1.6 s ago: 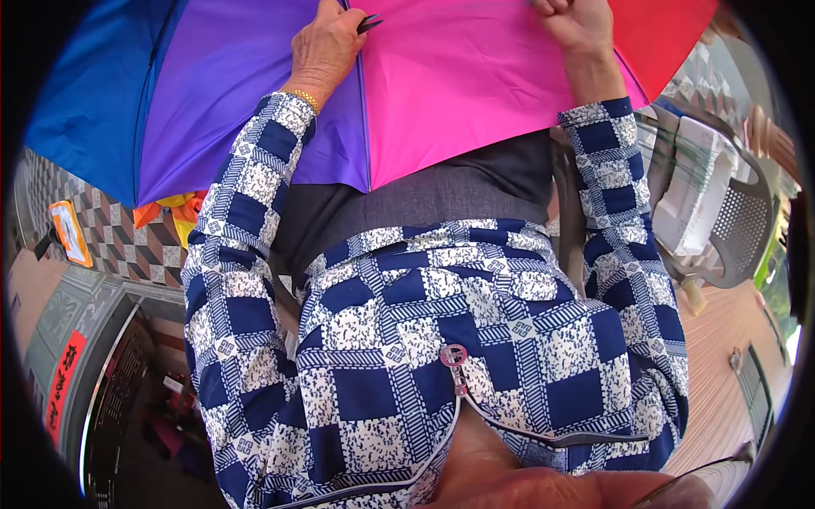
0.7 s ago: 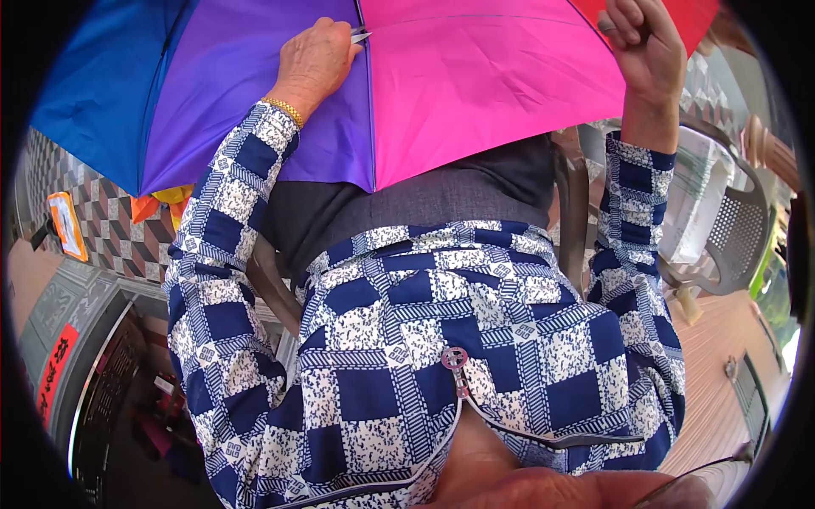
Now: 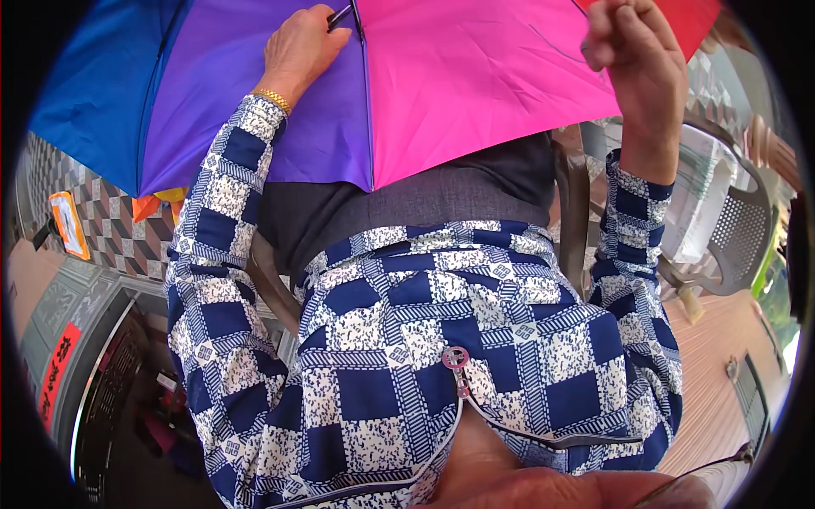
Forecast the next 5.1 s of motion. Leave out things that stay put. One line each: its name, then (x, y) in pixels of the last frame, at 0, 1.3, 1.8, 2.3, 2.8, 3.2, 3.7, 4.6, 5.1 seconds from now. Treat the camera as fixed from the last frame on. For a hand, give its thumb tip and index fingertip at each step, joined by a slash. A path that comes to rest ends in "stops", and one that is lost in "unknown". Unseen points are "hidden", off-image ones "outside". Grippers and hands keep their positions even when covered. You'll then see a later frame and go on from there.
rainbow umbrella: (367, 70) outside (380, 17) (304, 61) (310, 71) (313, 73) (307, 79) stops
small black thread snips: (337, 17) (281, 113) outside outside outside outside (268, 1) (276, 5) (267, 10)
left hand: (336, 31)/(325, 24) (280, 118)/(265, 112) outside outside outside outside outside outside outside
right hand: (623, 18)/(607, 7) (560, 160)/(554, 148) outside outside outside outside outside outside outside

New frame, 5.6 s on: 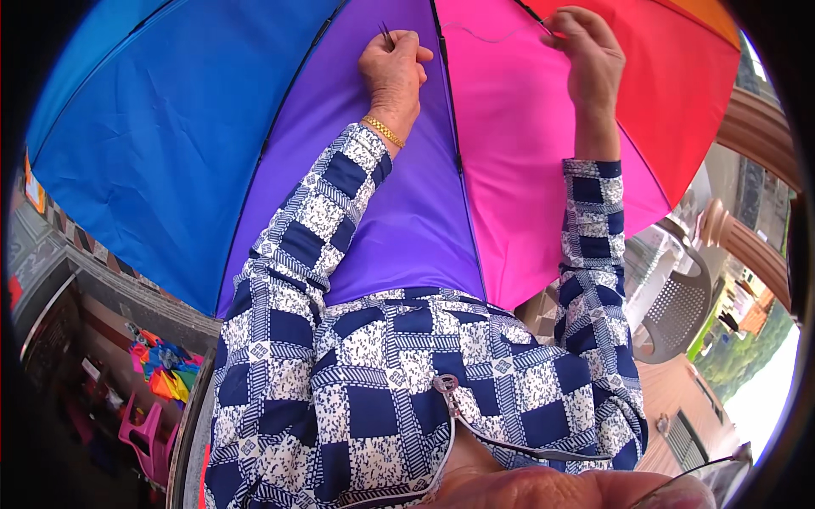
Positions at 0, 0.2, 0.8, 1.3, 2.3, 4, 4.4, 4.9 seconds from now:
rainbow umbrella: (388, 121) (390, 118) (390, 123) (390, 128) (396, 127) (403, 131) stops
sewing needle with thread: (546, 28) (457, 28) (451, 39) (446, 41) (437, 35) stops
left hand: (411, 36)/(413, 40) (425, 36)/(426, 40) stops
right hand: (573, 19)/(564, 15) (468, 37)/(466, 27) (461, 38)/(461, 34) (460, 35)/(456, 34) (459, 42)/(461, 35) (463, 42)/(470, 40) (461, 54)/(463, 50) (458, 54)/(459, 51)

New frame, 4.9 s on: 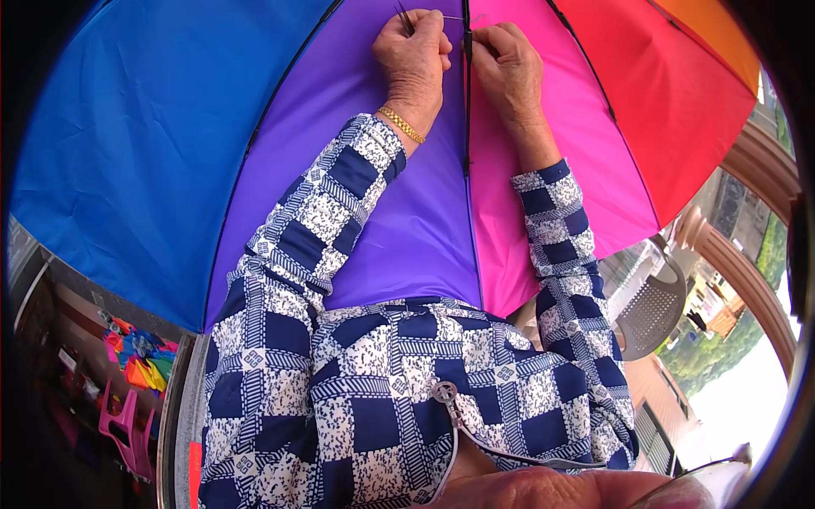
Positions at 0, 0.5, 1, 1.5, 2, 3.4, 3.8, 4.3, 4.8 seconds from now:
rainbow umbrella: (395, 121) (390, 124) (398, 124) (404, 123) (412, 111) (446, 123) (446, 129) (433, 129) (433, 129)
small black thread snips: (406, 22) (430, 24) (436, 22) (430, 19) (406, 15) (531, 26) (503, 1) outside outside
sewing needle with thread: (452, 18) (467, 24) (477, 25) (471, 21) (596, 51) hidden (509, 31) (526, 45) (533, 63)
left hand: (437, 16)/(437, 26) (454, 12)/(456, 26) (461, 17)/(462, 29) (459, 15)/(460, 31) (448, 13)/(443, 19) (554, 41)/(541, 43) (522, 20)/(516, 20) outside outside/(449, 1)
right hand: (473, 41)/(474, 38) (469, 43)/(470, 37) (489, 30)/(489, 23) (492, 19)/(490, 17) (606, 53)/(600, 52) (509, 39)/(505, 27) (513, 35)/(504, 33) (539, 39)/(536, 39) (578, 43)/(576, 46)

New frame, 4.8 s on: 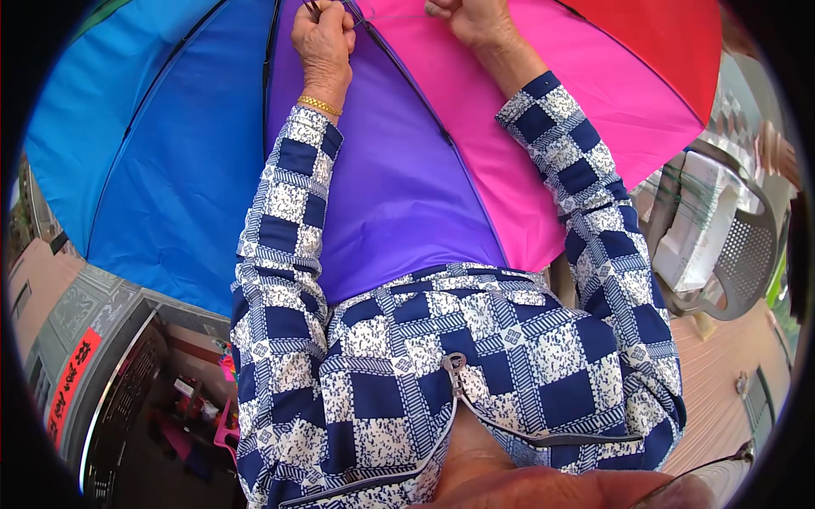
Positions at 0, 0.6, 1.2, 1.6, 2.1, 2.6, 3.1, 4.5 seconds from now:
rainbow umbrella: (369, 115) (376, 118) (378, 120) (397, 102) (404, 97) (403, 104) (386, 113) (400, 111)
small black thread snips: (313, 11) (352, 10) (378, 19) outside outside (393, 2) (393, 15) (366, 11)
sewing needle with thread: (423, 8) hidden hidden (426, 22) (397, 0) outside hidden (557, 33)
left hand: (331, 3)/(332, 10) (374, 5)/(355, 12) (385, 8)/(367, 1) outside outside outside (392, 21)/(382, 12) (387, 14)/(371, 18)
right hand: outside outside outside (434, 17)/(434, 18) (407, 4)/(406, 2) outside outside outside

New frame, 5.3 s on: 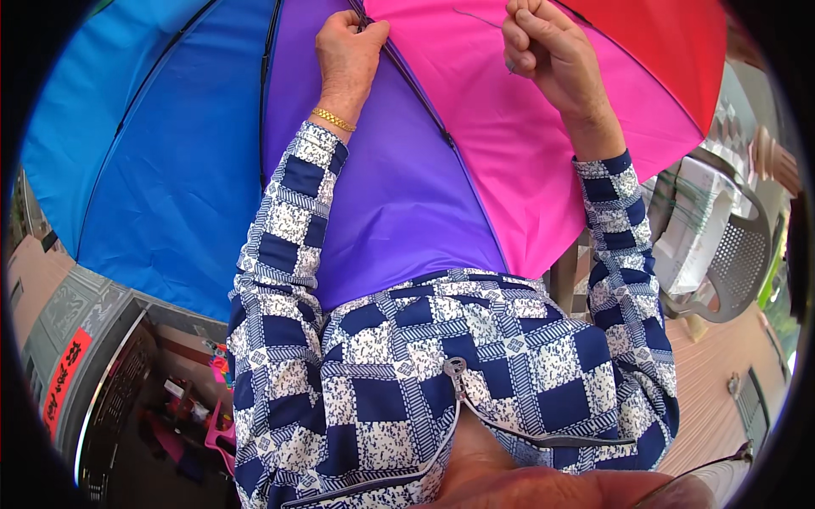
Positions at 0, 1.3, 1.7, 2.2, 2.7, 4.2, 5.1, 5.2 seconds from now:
rainbow umbrella: (369, 115) (394, 57) (392, 59) (400, 96) (394, 74) (349, 78) (348, 91) (348, 94)
small black thread snips: (362, 22) (323, 105) (322, 104) (323, 97) (328, 91) (321, 68) stops
sewing needle with thread: (494, 23) (537, 120) (539, 128) (552, 149) (542, 136) (363, 56) (352, 58) (354, 57)
left hand: (386, 24)/(368, 24) (322, 110)/(312, 112) (321, 107)/(312, 111) (330, 99)/(323, 106) (337, 88)/(332, 97) (342, 62)/(347, 63) stops
right hand: (526, 5)/(518, 11) (529, 171)/(527, 162) (534, 179)/(533, 170) (545, 197)/(540, 192) (551, 160)/(550, 154) (378, 53)/(372, 51) (361, 52)/(365, 52) (361, 53)/(365, 53)

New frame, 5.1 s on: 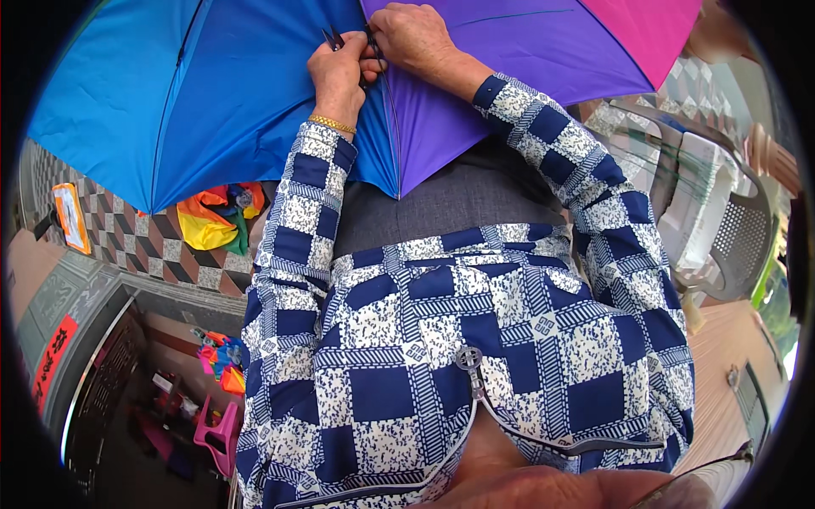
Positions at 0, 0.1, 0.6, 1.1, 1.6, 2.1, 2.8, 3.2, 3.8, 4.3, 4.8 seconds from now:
small black thread snips: (335, 41) (337, 38) (335, 40) (323, 42) (319, 50) (325, 47) (332, 39) (321, 45) stops
sewing needle with thread: (371, 34) (373, 33) (374, 30) (368, 33) (351, 28) (354, 29) (364, 23) outside (375, 22) (383, 33) (362, 31)
left hand: (360, 33)/(364, 36) (363, 32)/(367, 34) (364, 30)/(365, 32) (348, 27)/(349, 31) (337, 29)/(340, 33) (344, 28)/(349, 34) (359, 27)/(360, 33) (349, 32)/(351, 34) (354, 36)/(359, 38) stops
right hand: (381, 28)/(385, 29) (381, 29)/(385, 30) (384, 32)/(392, 36) (378, 34)/(390, 33) (369, 41)/(376, 35) (373, 43)/(371, 38) (375, 21)/(373, 21) outside (394, 15)/(394, 11) (395, 27)/(397, 26) (375, 30)/(374, 28)

